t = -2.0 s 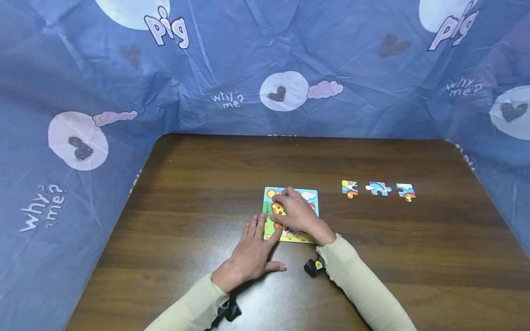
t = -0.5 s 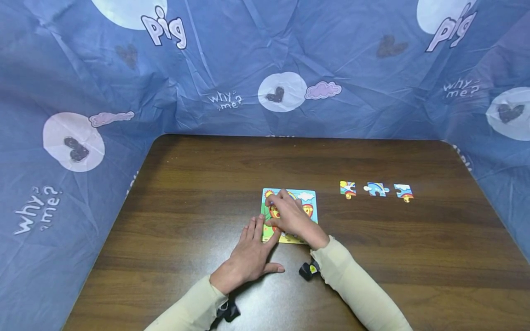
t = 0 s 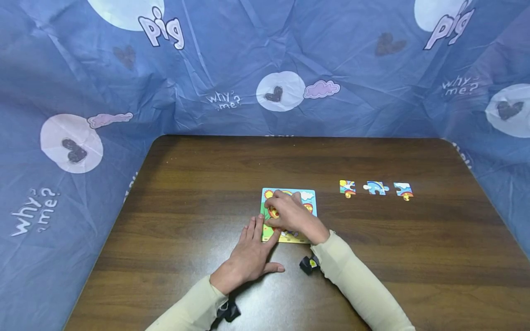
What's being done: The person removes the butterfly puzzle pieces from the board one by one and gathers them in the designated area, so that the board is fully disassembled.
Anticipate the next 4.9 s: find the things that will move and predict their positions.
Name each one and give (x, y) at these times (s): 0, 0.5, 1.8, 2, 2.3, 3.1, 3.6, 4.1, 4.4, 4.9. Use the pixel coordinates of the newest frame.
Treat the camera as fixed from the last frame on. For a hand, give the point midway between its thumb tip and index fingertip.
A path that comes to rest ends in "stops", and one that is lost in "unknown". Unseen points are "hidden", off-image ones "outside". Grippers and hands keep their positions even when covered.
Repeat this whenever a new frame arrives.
puzzle piece with yellow wing and green grass: (272, 212) (283, 206) (345, 204) (347, 207) stops
right hand: (263, 214) (272, 205) (330, 203) (334, 204) (334, 206) (334, 206) (335, 206) (332, 196) (319, 190) (284, 201)

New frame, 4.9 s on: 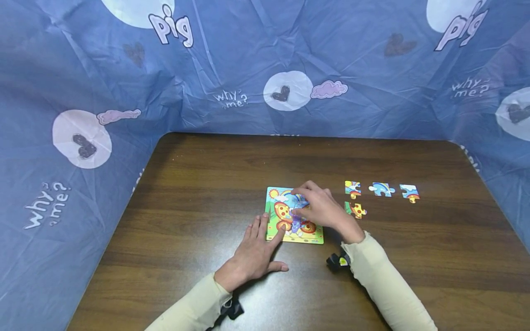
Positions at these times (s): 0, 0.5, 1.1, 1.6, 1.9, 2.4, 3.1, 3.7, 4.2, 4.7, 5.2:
puzzle piece with purple butterfly face: (296, 217) (295, 216) (295, 215) (296, 215) (295, 215) (295, 213) (296, 212) (313, 205) (330, 203) (356, 199) (372, 203)
right hand: (289, 200) (288, 211) (287, 213) (287, 213) (287, 213) (288, 210) (289, 206) (308, 201) (324, 199) (349, 196) (362, 200)

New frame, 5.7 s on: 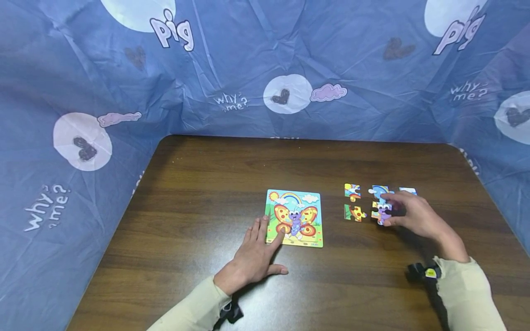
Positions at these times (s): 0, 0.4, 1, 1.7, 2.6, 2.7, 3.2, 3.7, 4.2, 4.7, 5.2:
right hand: (373, 207) (377, 212) (377, 214) (378, 213) (340, 192) (328, 191) (296, 206) (296, 214) stops

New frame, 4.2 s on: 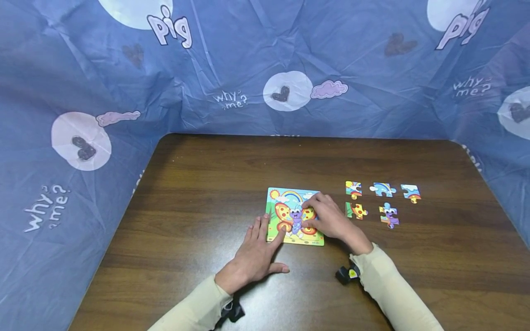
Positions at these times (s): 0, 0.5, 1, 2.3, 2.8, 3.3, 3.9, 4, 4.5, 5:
puzzle piece with yellow wing and purple tab: (310, 213) (308, 214) (308, 214) (336, 209) (361, 207) (383, 207) (407, 208) (411, 209) (419, 216) (419, 218)
right hand: (298, 215) (299, 214) (297, 214) (323, 207) (347, 206) (368, 205) (391, 205) (395, 206) (402, 212) (402, 215)

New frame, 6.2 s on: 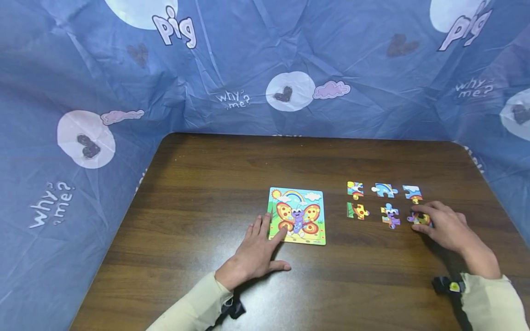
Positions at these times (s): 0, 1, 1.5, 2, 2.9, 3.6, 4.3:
left hand: (285, 241) (288, 252) stops
right hand: (402, 213) (333, 199) (283, 209) (272, 221) (272, 223) (271, 223) (275, 221)

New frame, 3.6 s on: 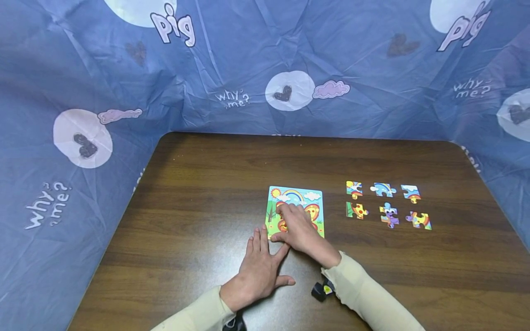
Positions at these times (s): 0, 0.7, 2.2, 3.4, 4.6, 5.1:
green corner puzzle piece with orange wing tip: (277, 228) (277, 224) (343, 222) (360, 237) stops
right hand: (271, 223) (275, 221) (332, 217) (347, 231) stops

